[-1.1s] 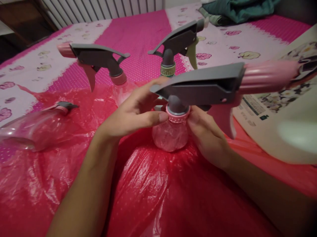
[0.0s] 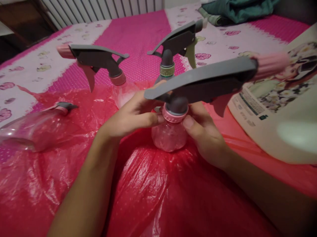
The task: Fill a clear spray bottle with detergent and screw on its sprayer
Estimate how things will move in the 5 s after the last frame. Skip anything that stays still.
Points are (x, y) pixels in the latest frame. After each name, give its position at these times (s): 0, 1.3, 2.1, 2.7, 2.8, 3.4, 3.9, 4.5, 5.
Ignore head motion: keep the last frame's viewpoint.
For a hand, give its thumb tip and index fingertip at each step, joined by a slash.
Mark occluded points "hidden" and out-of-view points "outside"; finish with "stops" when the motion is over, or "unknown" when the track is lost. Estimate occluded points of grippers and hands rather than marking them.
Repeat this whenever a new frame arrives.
grey and pink trigger sprayer head: (206, 84) (201, 95) (193, 109) (194, 106) (192, 105) (186, 102) (188, 104) (196, 83) (207, 85)
clear round spray bottle: (169, 134) (166, 134) (164, 144) (165, 147) (164, 149) (164, 147) (167, 146) (165, 141) (168, 141)
right hand: (180, 115)/(163, 107) (180, 114)/(157, 111) (178, 116)/(167, 116) (178, 120)/(174, 112) (177, 118)/(172, 111) (176, 115)/(164, 105) (175, 120)/(166, 111) (179, 109)/(172, 102) (186, 106)/(171, 100)

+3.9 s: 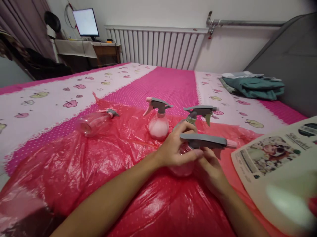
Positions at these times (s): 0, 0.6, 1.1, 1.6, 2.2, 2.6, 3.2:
grey and pink trigger sprayer head: (204, 143) (211, 134) (217, 137) (216, 135) (220, 145) (217, 138) (214, 146)
left hand: (203, 157)/(200, 141) (204, 144)/(203, 137) (207, 145)/(200, 135) (211, 149)/(204, 136) (211, 156)/(203, 145) (212, 154)/(202, 140) (205, 157)/(199, 142)
right hand: (194, 150)/(186, 142) (197, 144)/(193, 138) (202, 143)/(191, 135) (204, 146)/(193, 142) (204, 152)/(193, 145) (203, 148)/(193, 138) unknown

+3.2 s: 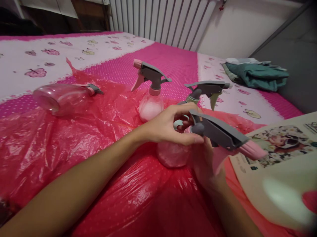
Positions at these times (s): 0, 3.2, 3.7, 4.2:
left hand: (206, 148)/(199, 129) (205, 183)/(231, 119) (212, 149)/(223, 122) (211, 135)/(228, 126)

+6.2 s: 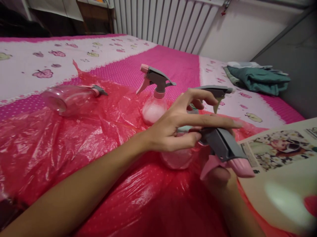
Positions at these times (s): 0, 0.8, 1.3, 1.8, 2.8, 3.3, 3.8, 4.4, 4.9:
grey and pink trigger sprayer head: (223, 146) (225, 145) (212, 134) (208, 131) (206, 121) (206, 117) (208, 118) (217, 120) (218, 124)
clear round spray bottle: hidden hidden (184, 147) (178, 150) stops
left hand: (206, 141)/(240, 132) (228, 195)/(247, 136) (210, 156)/(234, 134) (209, 150)/(241, 133) (189, 117)/(209, 113) (195, 109)/(208, 120) (195, 109)/(198, 123) (192, 150)/(212, 124) (198, 154)/(210, 132)

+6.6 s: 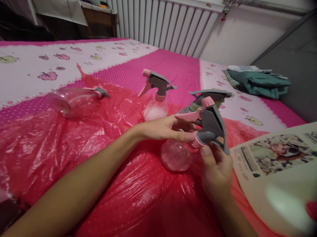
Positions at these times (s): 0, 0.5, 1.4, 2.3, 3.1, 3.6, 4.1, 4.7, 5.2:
grey and pink trigger sprayer head: (212, 123) (215, 122) (214, 126) (211, 127) (214, 129) (219, 133) (218, 132) (219, 133) (221, 135)
left hand: (206, 140)/(210, 137) (204, 142)/(214, 139) (214, 141)/(216, 141) (206, 140)/(220, 136) (203, 138)/(211, 144) (208, 144)/(214, 146) (209, 140)/(211, 147) (204, 136)/(213, 144) (205, 138)/(219, 140)
right hand: (199, 144)/(192, 136) (201, 143)/(195, 133) (191, 143)/(192, 136) (195, 141)/(189, 135) (188, 146)/(189, 134) (185, 144)/(193, 135) (195, 144)/(189, 133) (192, 143)/(193, 135) (210, 143)/(231, 138)

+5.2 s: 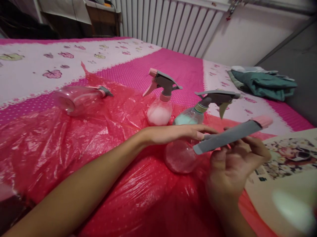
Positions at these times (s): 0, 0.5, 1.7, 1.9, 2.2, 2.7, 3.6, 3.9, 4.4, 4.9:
grey and pink trigger sprayer head: (229, 137) (227, 135) (228, 134) (229, 133) (235, 131) (230, 128) (233, 131) (233, 132) (226, 132) (220, 134)
left hand: (212, 139)/(226, 142) (212, 139)/(216, 153) (201, 134)/(212, 141) (204, 153)/(216, 141) (213, 152)/(217, 146) (214, 146)/(215, 143) (217, 152)/(220, 135) (217, 150)/(211, 133) (207, 150)/(208, 134) (203, 147)/(208, 138)
right hand: (218, 145)/(240, 141) (219, 142)/(226, 123) (241, 142)/(230, 138) (244, 146)/(233, 145) (246, 146)/(235, 144) (248, 150)/(239, 149) (242, 151)/(237, 149) (242, 151)/(237, 150) (273, 150)/(277, 138) unknown

